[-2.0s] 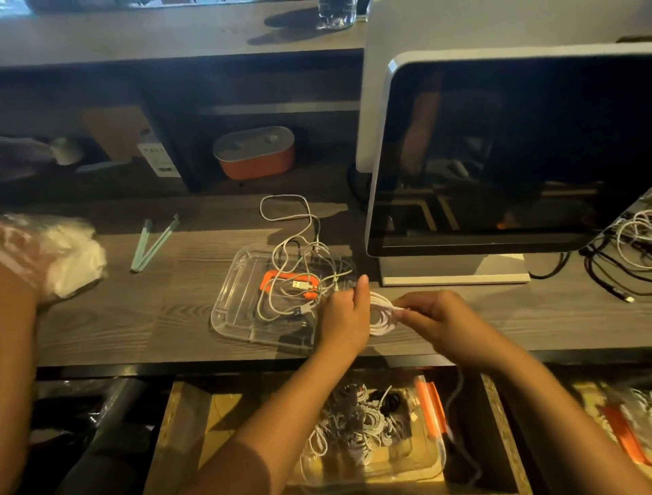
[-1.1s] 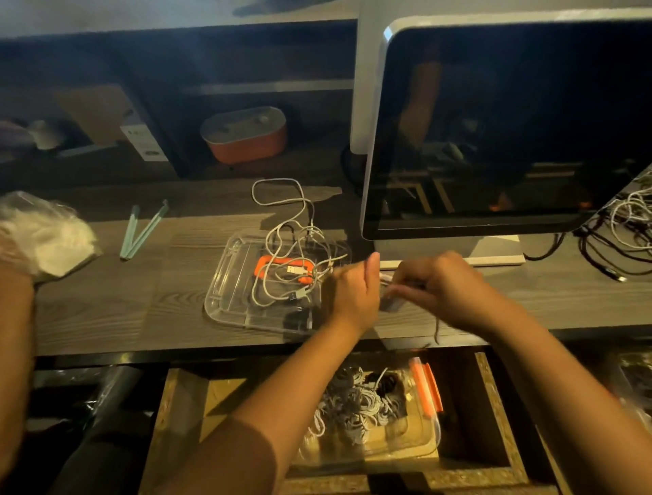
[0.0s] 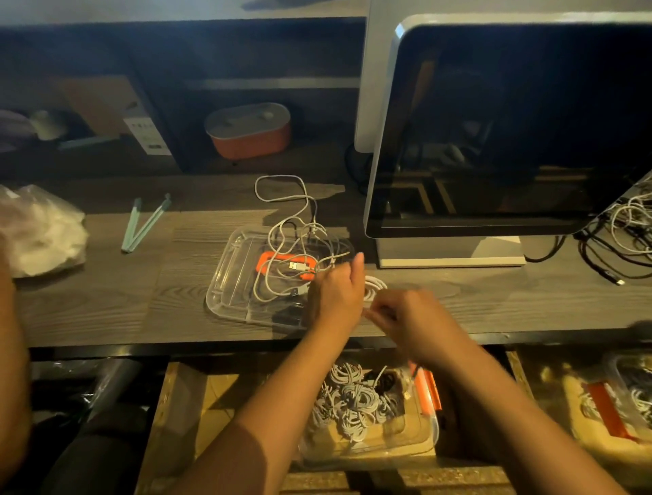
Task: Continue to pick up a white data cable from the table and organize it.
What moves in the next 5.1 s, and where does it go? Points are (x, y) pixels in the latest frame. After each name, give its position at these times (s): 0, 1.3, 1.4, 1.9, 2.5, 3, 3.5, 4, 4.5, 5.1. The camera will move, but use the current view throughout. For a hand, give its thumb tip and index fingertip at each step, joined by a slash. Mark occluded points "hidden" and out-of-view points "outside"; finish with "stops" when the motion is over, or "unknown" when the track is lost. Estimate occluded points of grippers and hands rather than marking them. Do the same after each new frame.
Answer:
white data cable: (373, 290) (367, 288) (367, 287) (370, 291) (367, 294) (382, 304) (390, 300) (380, 300) (362, 292) (377, 300)
left hand: (355, 250)/(359, 289) (373, 285)/(391, 297) (375, 287)/(388, 295) (373, 286)/(397, 300) (359, 286)/(394, 299) (370, 267)/(399, 296) (361, 255)/(385, 290) (352, 265)/(369, 300) (327, 257)/(348, 288) (355, 267)/(365, 290)
right hand: (358, 309)/(364, 317) (393, 301)/(383, 295) (395, 310)/(383, 296) (396, 307)/(390, 326) (398, 328)/(402, 345) (389, 320)/(381, 337) (387, 316)/(391, 299) (384, 305)/(380, 295) (372, 327)/(366, 316) (376, 313)/(379, 277)

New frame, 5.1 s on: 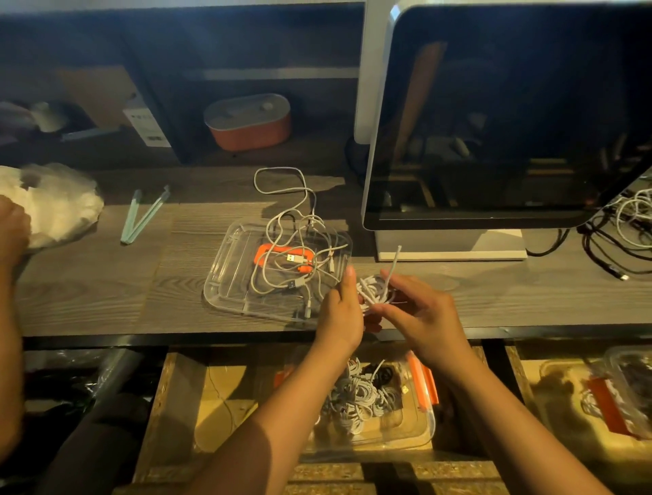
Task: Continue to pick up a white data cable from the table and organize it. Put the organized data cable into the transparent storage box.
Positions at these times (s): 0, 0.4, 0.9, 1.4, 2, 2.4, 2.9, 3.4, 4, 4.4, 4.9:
white data cable: (374, 293) (378, 295) (355, 362) (348, 374) (342, 373) stops
white data cable: (309, 272) (309, 272) (309, 272) (309, 272) (309, 272) (300, 270) (269, 259) (262, 248) (250, 242) (234, 258) (228, 272)
left hand: (351, 258)/(362, 282) (350, 268)/(354, 283) (354, 350)/(353, 356) (337, 378)/(337, 359) (310, 297)/(320, 282) (307, 295)/(326, 268) (313, 267)/(316, 259) (290, 258)/(292, 250) (297, 264)/(269, 197) (312, 248)/(290, 205) (283, 232)/(293, 229)
right hand: (371, 305)/(374, 269) (368, 312)/(377, 280) (355, 381)/(362, 358) (363, 385)/(359, 374) (344, 305)/(348, 286) (332, 295)/(338, 296) (318, 262)/(315, 272) (329, 246)/(322, 262) (360, 223)/(342, 229) (348, 211)/(322, 230) (295, 303)/(298, 308)

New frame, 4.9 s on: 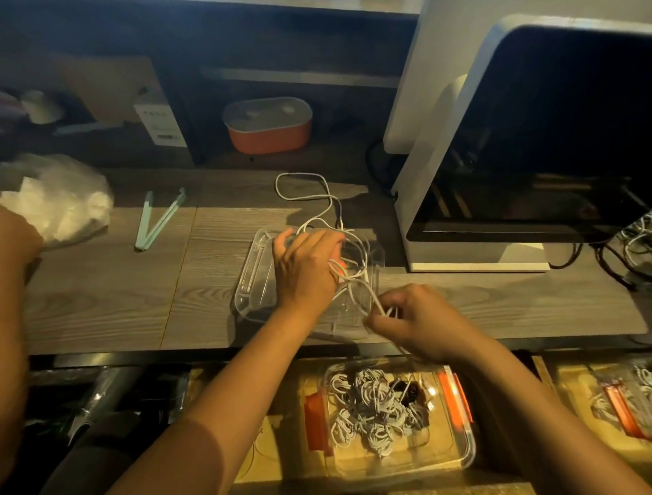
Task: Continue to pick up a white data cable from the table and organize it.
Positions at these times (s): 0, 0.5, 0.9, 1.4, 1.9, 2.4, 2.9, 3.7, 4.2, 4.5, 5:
white data cable: (367, 296) (411, 274) (425, 300) (418, 281) (421, 290) (420, 273) (462, 242) (398, 300) (383, 325) (442, 302) (413, 293)
left hand: (335, 243)/(341, 240) (355, 261)/(358, 259) (374, 280)/(370, 262) (357, 257)/(354, 250) (397, 268)/(393, 277) (389, 263)/(389, 262) (350, 259)/(353, 257) (335, 213)/(343, 222) (364, 258)/(376, 248) (398, 314)/(385, 312) (412, 254)/(430, 228)
right hand: (357, 319)/(361, 323) (433, 253)/(432, 259) (409, 270)/(423, 241) (432, 289)/(436, 289) (393, 313)/(399, 278) (417, 274)/(407, 274) (472, 245)/(460, 242) (395, 313)/(388, 322) (377, 335)/(374, 346) (429, 296)/(427, 304) (391, 304)/(389, 330)

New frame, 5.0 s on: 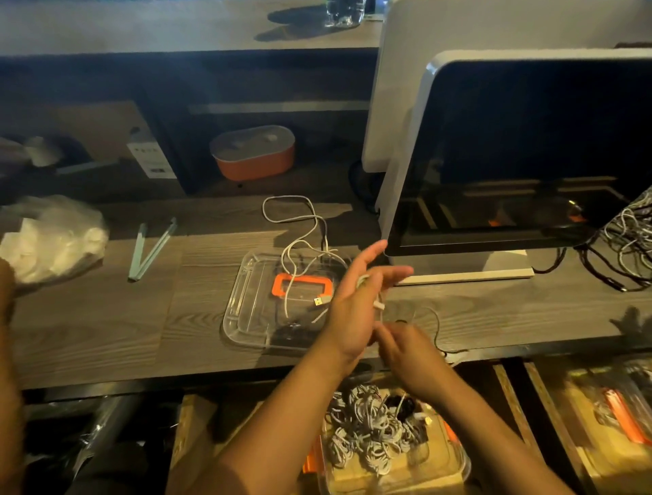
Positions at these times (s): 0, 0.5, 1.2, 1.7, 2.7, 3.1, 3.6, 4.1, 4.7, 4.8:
white data cable: (379, 310) (396, 327) (383, 277) (379, 331) (353, 277) (370, 328) (399, 320) (374, 308) (358, 325) (365, 325)
left hand: (382, 271)/(395, 246) (389, 304)/(372, 288) (393, 263)/(407, 231) (378, 291)/(372, 286) (362, 257)/(377, 253) (353, 270)/(361, 260) (377, 314)/(358, 312) (381, 302)/(399, 277) (359, 252)/(363, 243) (371, 261)/(362, 258)
right hand: (369, 320)/(367, 346) (389, 320)/(386, 328) (359, 332)/(359, 354) (382, 330)/(378, 334) (349, 333)/(349, 337) (369, 321)/(367, 331) (437, 308)/(419, 306) (427, 310)/(408, 310) (357, 326)/(352, 336) (371, 323)/(366, 333)

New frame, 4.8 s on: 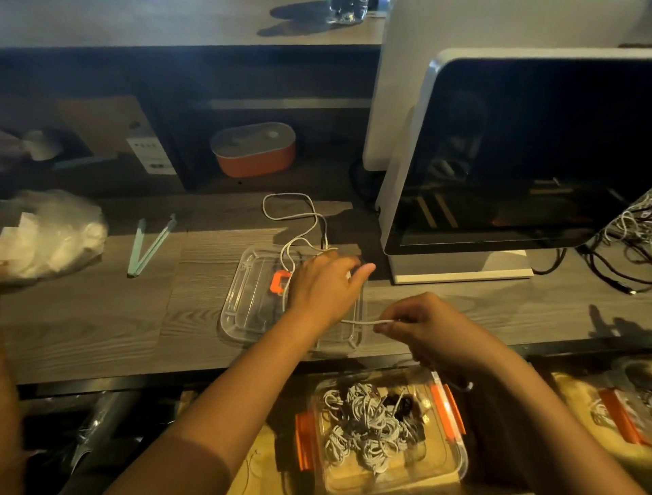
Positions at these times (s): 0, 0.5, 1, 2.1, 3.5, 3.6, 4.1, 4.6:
white data cable: (365, 322) (379, 315) (356, 294) (379, 342) (371, 300) (373, 307) (392, 337) (348, 310)
left hand: (371, 259)/(362, 256) (370, 325)/(394, 303) (371, 276)/(378, 264) (391, 296)/(399, 323) (339, 267)/(361, 309) (348, 268)/(358, 310) (369, 290)/(380, 335) (317, 281)/(338, 311)
right hand: (370, 321)/(365, 331) (411, 303)/(407, 311) (350, 352)/(343, 359) (378, 337)/(369, 342) (353, 348)/(348, 356) (356, 345)/(354, 348) (390, 308)/(382, 321) (350, 344)/(347, 342)

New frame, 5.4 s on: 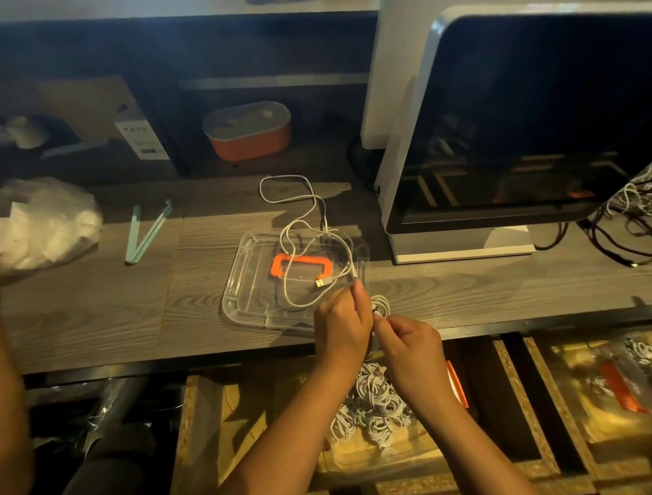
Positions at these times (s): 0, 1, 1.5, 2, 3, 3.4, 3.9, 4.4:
white data cable: (378, 308) (369, 299) (374, 300) (374, 304) (361, 304) (369, 308) (359, 306) (361, 306)
left hand: (354, 280)/(363, 307) (349, 271)/(357, 299) (351, 274)/(362, 296) (347, 265)/(368, 292) (333, 273)/(359, 285) (341, 274)/(364, 295) (329, 285)/(356, 293) (335, 292)/(356, 298)
right hand: (373, 312)/(378, 352) (367, 306)/(385, 297) (373, 295)/(366, 276) (378, 280)/(362, 289) (363, 291)/(351, 277) (380, 284)/(371, 285) (352, 326)/(354, 286) (362, 321)/(363, 289)

